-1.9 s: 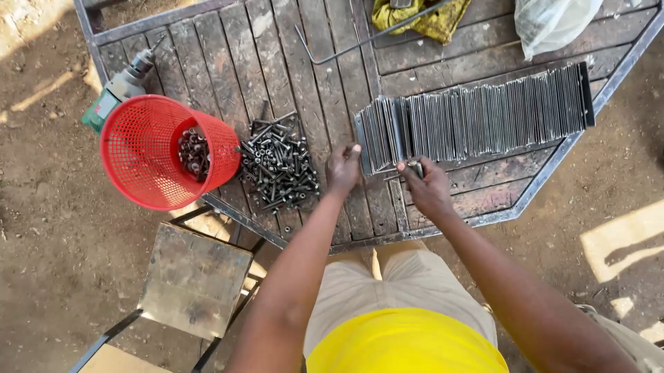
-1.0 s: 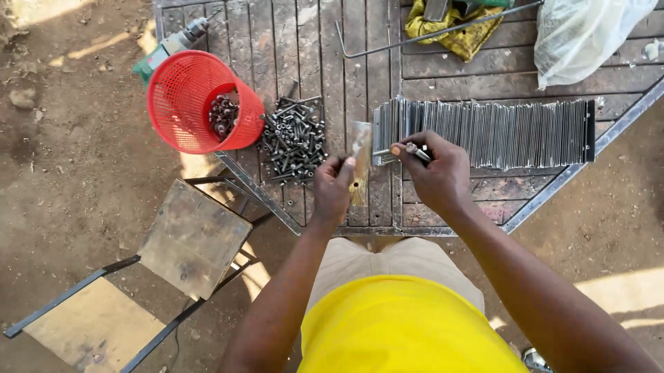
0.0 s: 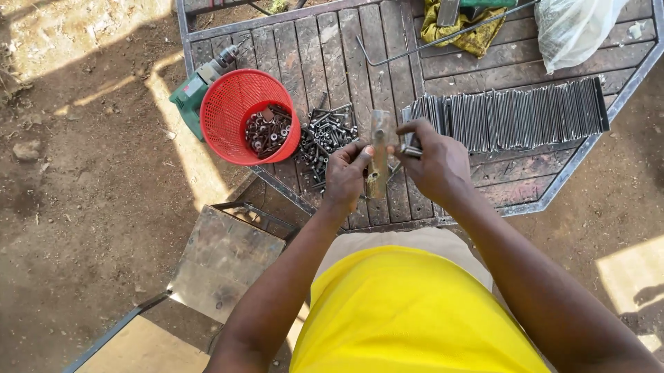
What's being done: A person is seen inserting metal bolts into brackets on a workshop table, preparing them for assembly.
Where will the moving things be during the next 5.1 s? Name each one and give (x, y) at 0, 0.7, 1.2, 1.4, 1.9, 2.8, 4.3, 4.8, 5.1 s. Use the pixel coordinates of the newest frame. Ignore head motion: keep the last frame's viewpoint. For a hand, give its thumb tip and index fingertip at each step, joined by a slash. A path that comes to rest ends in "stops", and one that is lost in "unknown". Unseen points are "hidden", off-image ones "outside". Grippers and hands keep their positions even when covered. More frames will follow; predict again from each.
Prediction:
metal angle bracket: (379, 154) (373, 139) (381, 147) (378, 149) (388, 142) (344, 210) (334, 209) (355, 177) (362, 167)
handful of steel bolts: (409, 151) (383, 171) (409, 167) (417, 170) (436, 156) (374, 161) hidden hidden hidden
left hand: (371, 148)/(379, 151) (368, 135)/(374, 136) (373, 145)/(380, 147) (374, 137)/(378, 147) (387, 140)/(389, 157) (337, 199)/(347, 209) (334, 211)/(337, 219) (363, 183)/(356, 188) (369, 160)/(369, 157)
right hand: (394, 150)/(396, 134) (376, 177)/(374, 151) (384, 167)/(395, 162) (401, 170)/(406, 167) (426, 159)/(427, 161) (371, 167)/(369, 161) (354, 190)/(356, 188) (379, 160)/(378, 160) (374, 170)/(373, 172)

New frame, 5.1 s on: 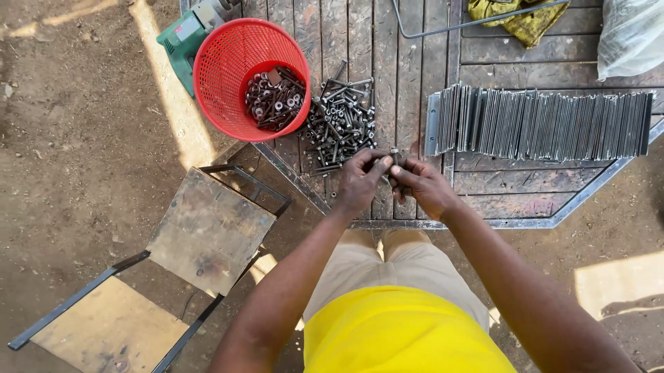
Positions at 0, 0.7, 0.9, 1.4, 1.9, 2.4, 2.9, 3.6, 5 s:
metal angle bracket: (382, 166) (388, 186) (387, 183) (381, 202) (393, 177) (377, 170) (369, 175) (399, 179) (428, 207)
left hand: (391, 160)/(391, 156) (335, 142)/(377, 129) (330, 135)/(399, 123) (329, 152)/(400, 137) (393, 166)/(401, 166) (395, 166)/(394, 205) (371, 192)/(366, 194) (380, 171)/(399, 178) (404, 193)/(418, 217)
right hand: (393, 169)/(391, 171) (392, 186)/(388, 192) (391, 184)/(388, 191) (388, 202)/(392, 212) (409, 184)/(411, 182) (417, 200)/(413, 195) (443, 190)/(438, 181) (434, 203)/(427, 199) (442, 171)/(438, 148)

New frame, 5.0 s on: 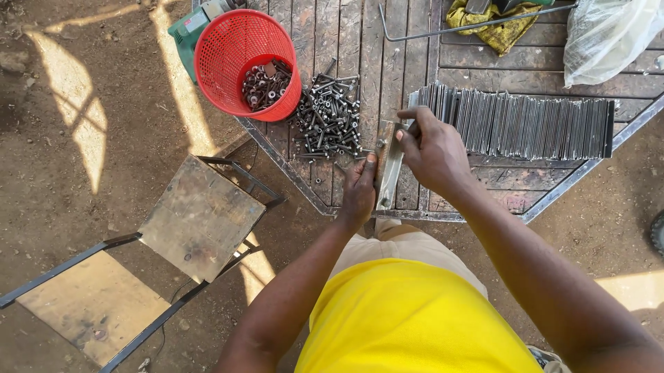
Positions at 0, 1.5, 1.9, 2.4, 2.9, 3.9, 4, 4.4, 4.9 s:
metal angle bracket: (389, 168) (356, 25) (332, 17) (330, 12) (330, 12) (328, 13) (329, 17) (338, 19) (343, 25)
left hand: (368, 156)/(380, 178) (346, 157)/(359, 169) (334, 149)/(346, 160) (334, 139)/(344, 145) (342, 156)/(350, 163) (317, 147)/(324, 157) (321, 146)/(326, 157) (328, 152)/(331, 162) (325, 155)/(330, 164)
right hand: (402, 136)/(399, 117) (360, 28)/(361, 25) (337, 18)/(337, 12) (345, 14)/(344, 15) (357, 56)/(364, 58) (324, 13)/(333, 9) (327, 13)/(329, 14) (336, 18)/outside (339, 23)/outside

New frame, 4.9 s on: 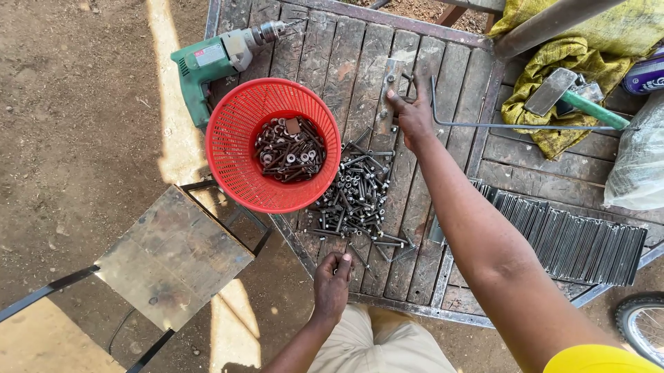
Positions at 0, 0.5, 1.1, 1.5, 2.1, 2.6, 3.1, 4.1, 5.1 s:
metal angle bracket: (390, 95) (403, 89) (417, 114) (427, 155) (448, 186) (438, 192) (442, 195) (408, 177) (388, 77)
left hand: (348, 255)/(352, 267) (341, 254)/(347, 265) (370, 192)/(377, 189) (411, 189)/(400, 186) (452, 246)/(438, 247) (441, 254)/(438, 254) (471, 268)/(466, 246) (430, 196)/(423, 151) (392, 80)/(388, 51)
right hand: (388, 96)/(418, 71) (427, 74)/(396, 73) (459, 93)/(405, 79) (469, 134)/(423, 114) (500, 170)/(455, 136) (496, 189)/(442, 167) (500, 192)/(457, 162) (438, 172)/(427, 166) (394, 74)/(397, 68)

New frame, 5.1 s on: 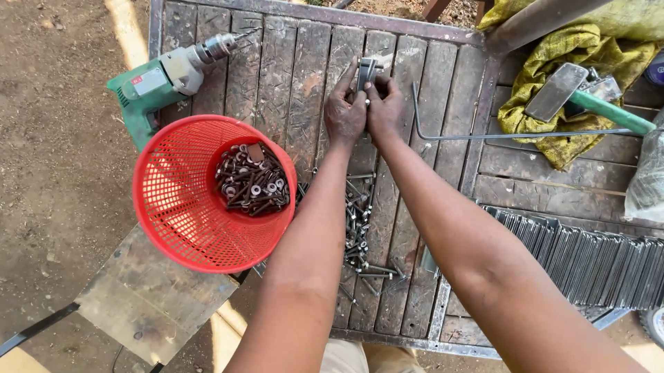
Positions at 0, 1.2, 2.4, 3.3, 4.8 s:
metal angle bracket: (366, 81) (348, 102) stops
left hand: (360, 92)/(353, 59) (348, 166)/(354, 150) (325, 323)/(321, 321) (342, 317)/(339, 313) (313, 302)/(311, 299)
right hand: (365, 83)/(368, 76) (386, 173)/(387, 161) (413, 345)/(406, 334) (386, 312)/(388, 312) (352, 260)/(358, 244)

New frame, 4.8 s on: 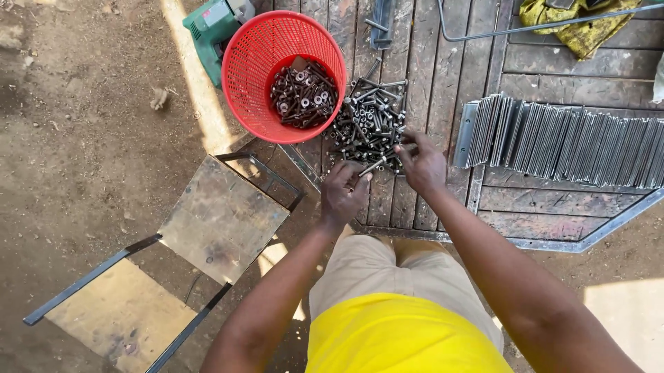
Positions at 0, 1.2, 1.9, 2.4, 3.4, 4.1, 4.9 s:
metal angle bracket: (466, 135) (458, 132) (487, 157) (497, 181) (493, 181) (486, 220) (396, 206)
steel bolt: (373, 166) (512, 198) (586, 199) (592, 208) (516, 176) (502, 211) (398, 190)
steel bolt: hidden (533, 199) (622, 187) (637, 188) (562, 253) (517, 274) (402, 226)
left hand: (367, 177)/(365, 173) (461, 138)/(457, 141) (486, 165)/(493, 163) (490, 192)/(497, 190) (484, 193)/(486, 187) (494, 231)/(480, 221) (387, 208)/(398, 206)
right hand: (396, 148)/(400, 135) (519, 210)/(524, 208) (619, 208)/(608, 203) (628, 215)/(621, 207) (539, 265)/(552, 240) (522, 276)/(523, 259) (407, 107)/(413, 108)

